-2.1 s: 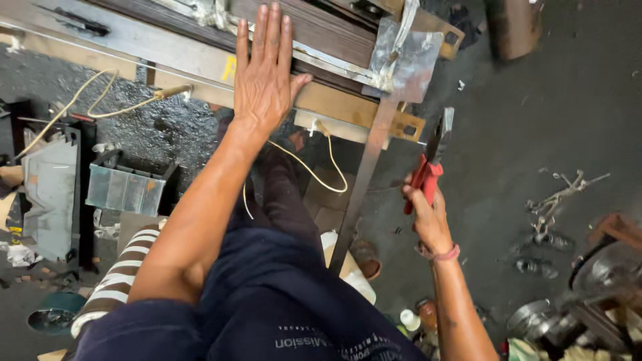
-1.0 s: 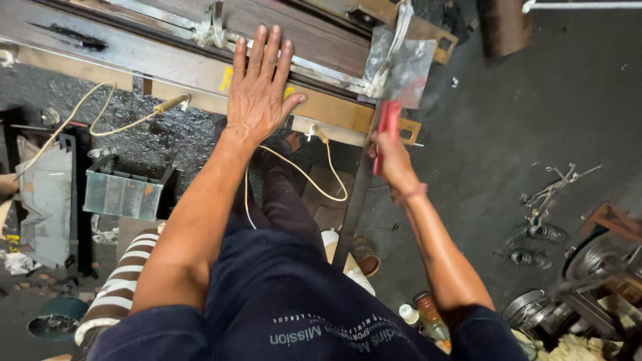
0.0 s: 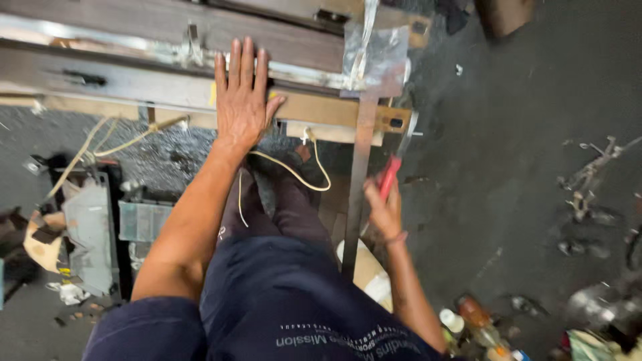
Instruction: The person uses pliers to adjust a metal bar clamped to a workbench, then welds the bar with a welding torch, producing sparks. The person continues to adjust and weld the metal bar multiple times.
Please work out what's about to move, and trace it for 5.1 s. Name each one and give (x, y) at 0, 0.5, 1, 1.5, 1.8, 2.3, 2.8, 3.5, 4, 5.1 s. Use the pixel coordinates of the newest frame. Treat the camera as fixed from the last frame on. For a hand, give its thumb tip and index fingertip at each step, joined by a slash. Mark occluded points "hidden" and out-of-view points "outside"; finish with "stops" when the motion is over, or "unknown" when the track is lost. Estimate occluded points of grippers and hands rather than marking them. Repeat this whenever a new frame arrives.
red-handled pliers: (394, 166) (375, 198) (391, 217) (376, 186) (377, 183) (369, 184) (371, 181) (393, 175) (413, 184) (460, 185)
long flat metal bar with square plate end: (363, 138) (367, 146) (374, 159) (368, 138) (372, 137) (370, 136) (371, 135) (386, 132) (402, 145) (431, 141)
left hand: (286, 96)/(262, 47) (321, 150)/(325, 131) (371, 197)/(366, 213) (356, 195)/(347, 189) (275, 88)/(269, 62) (234, 69)/(233, 53) (214, 53)/(212, 55) (228, 68)/(230, 60) (229, 69)/(231, 60) (402, 197)/(395, 188)
right hand: (370, 183)/(375, 175) (356, 215)/(373, 202) (362, 227)/(385, 212) (354, 202)/(374, 189) (356, 199)/(375, 189) (348, 197)/(372, 191) (350, 197)/(373, 191) (373, 200)/(400, 193) (389, 203)/(420, 196) (433, 209)/(458, 195)

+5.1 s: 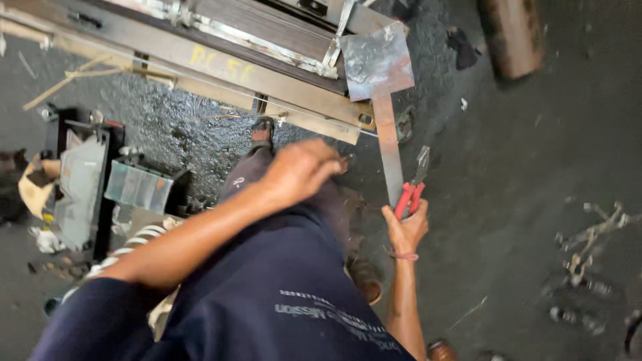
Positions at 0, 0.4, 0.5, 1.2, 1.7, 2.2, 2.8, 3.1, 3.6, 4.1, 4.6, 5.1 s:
red-handled pliers: (414, 188) (421, 178) (418, 176) (420, 164) (417, 149) (396, 142) (371, 80) (376, 71) (358, 83) (366, 69) (405, 39) outside
long flat metal bar with square plate end: (387, 135) (387, 132) (387, 129) (393, 120) (388, 107) (383, 110) (394, 114) (396, 114) (393, 110) (397, 114) (391, 106) (399, 107)
left hand: (335, 169)/(333, 161) (385, 176)/(388, 179) (394, 173)/(401, 178) (409, 194)/(434, 189) (418, 197)/(438, 199) (413, 216)/(429, 222) (418, 215)/(433, 221) (420, 213)/(434, 219) (426, 211)/(439, 215) (426, 209)/(440, 212) (425, 205)/(439, 207) (434, 200)/(450, 207)
right hand: (385, 207)/(412, 198) (395, 201)/(419, 191) (393, 201)/(418, 191) (412, 191)/(430, 175) (411, 179)/(428, 159) (392, 173)/(406, 153) (389, 101)/(384, 108) (379, 99)/(385, 98) (369, 96)/(375, 102) (392, 75)/(384, 96) (408, 57)/(395, 73) (439, 18)/(433, 30)

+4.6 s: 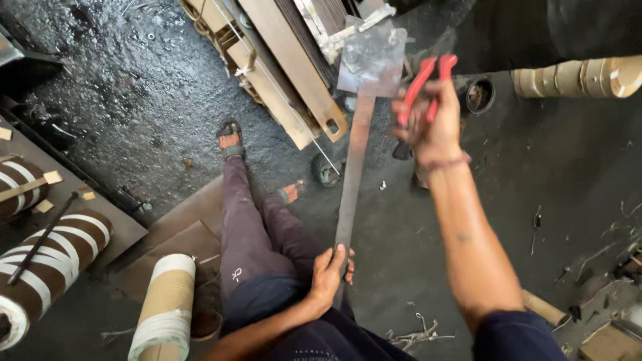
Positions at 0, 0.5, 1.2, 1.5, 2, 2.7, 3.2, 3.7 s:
red-handled pliers: (434, 70) (494, 53) (394, 102) (415, 104) (480, 43) (489, 53) (381, 202) (380, 216)
left hand: (341, 251)/(352, 260) (351, 250)/(361, 265) (351, 244)/(361, 259) (351, 241)/(360, 256) (350, 242)/(360, 258) (348, 239)/(358, 252) (351, 239)/(345, 247) unknown
right hand: (427, 89)/(403, 98) (460, 80)/(446, 89) (401, 139)/(384, 147) (412, 133)/(407, 146) (450, 55)/(417, 70) (442, 105)/(428, 103) (367, 220)/(355, 230) (362, 243)/(350, 242)

